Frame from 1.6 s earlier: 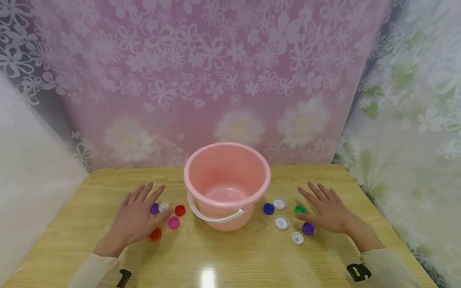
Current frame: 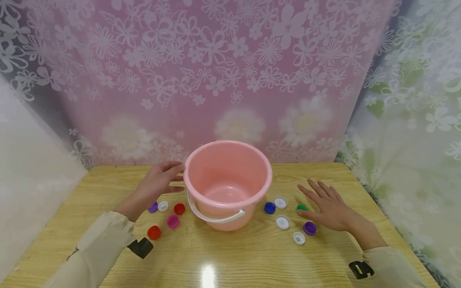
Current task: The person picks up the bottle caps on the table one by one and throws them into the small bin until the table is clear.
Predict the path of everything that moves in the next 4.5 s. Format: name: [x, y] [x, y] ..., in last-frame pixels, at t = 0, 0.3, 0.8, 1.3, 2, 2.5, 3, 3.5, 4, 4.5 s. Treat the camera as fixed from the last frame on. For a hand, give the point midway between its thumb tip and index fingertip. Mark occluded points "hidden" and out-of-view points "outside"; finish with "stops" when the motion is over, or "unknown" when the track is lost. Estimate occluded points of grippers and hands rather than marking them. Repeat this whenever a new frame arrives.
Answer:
green bottle cap: [302, 208] [302, 208] [302, 208] [302, 208] [302, 209] [302, 210] [303, 208] [307, 191] [301, 166] [282, 148]

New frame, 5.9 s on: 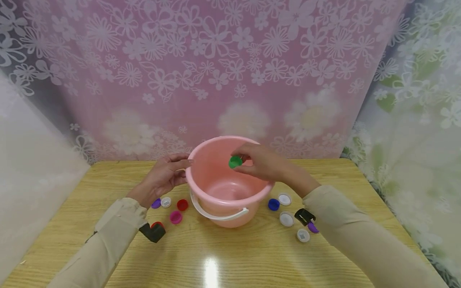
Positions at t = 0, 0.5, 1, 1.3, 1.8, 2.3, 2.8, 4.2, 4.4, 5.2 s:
green bottle cap: [236, 162] [233, 165] [233, 169] [234, 171] [233, 173] [235, 199] hidden hidden hidden hidden
right hand: [238, 164] [235, 168] [235, 172] [235, 174] [236, 176] [236, 175] [236, 168] [294, 155] [304, 162] [316, 198]

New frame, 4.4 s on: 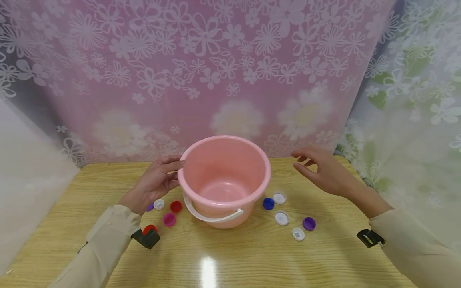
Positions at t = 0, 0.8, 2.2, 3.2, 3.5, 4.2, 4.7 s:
purple bottle cap: [308, 224] [308, 224] [307, 222] [310, 180] [307, 169] [279, 147] [253, 141]
right hand: [297, 161] [310, 196] [309, 224] [314, 181] [312, 170] [285, 147] [259, 142]

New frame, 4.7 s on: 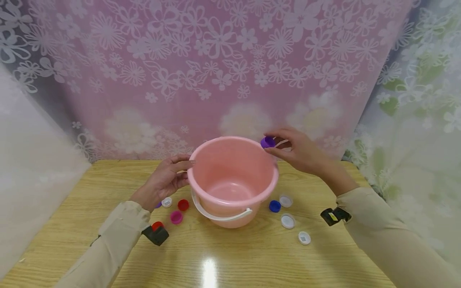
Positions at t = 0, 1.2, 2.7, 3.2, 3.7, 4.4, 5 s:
purple bottle cap: [268, 142] [243, 158] [220, 188] stops
right hand: [269, 144] [246, 161] [244, 170] [248, 157] [283, 145] [312, 177] [309, 218]

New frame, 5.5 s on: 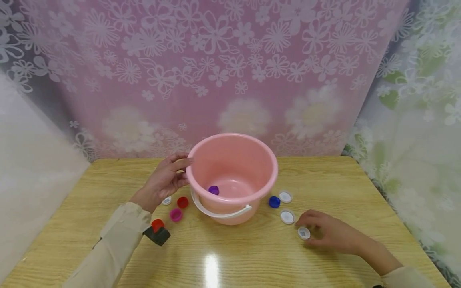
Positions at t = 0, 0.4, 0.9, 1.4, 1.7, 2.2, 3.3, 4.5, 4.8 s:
white bottle cap with printed code: [304, 233] [303, 233] [303, 234] [305, 215] [306, 195] [303, 152] [251, 135] [237, 151] [238, 153]
right hand: [303, 235] [303, 236] [303, 236] [307, 217] [308, 196] [306, 154] [252, 137] [238, 154] [239, 155]

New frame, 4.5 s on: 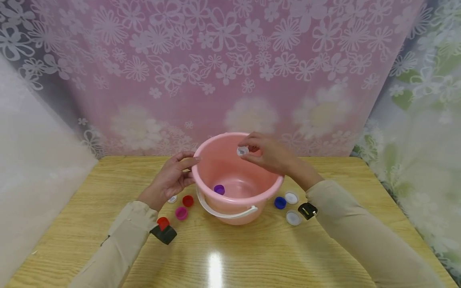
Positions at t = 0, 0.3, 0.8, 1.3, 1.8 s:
white bottle cap with printed code: [243, 150] [243, 152] [244, 153] [246, 157] [257, 195]

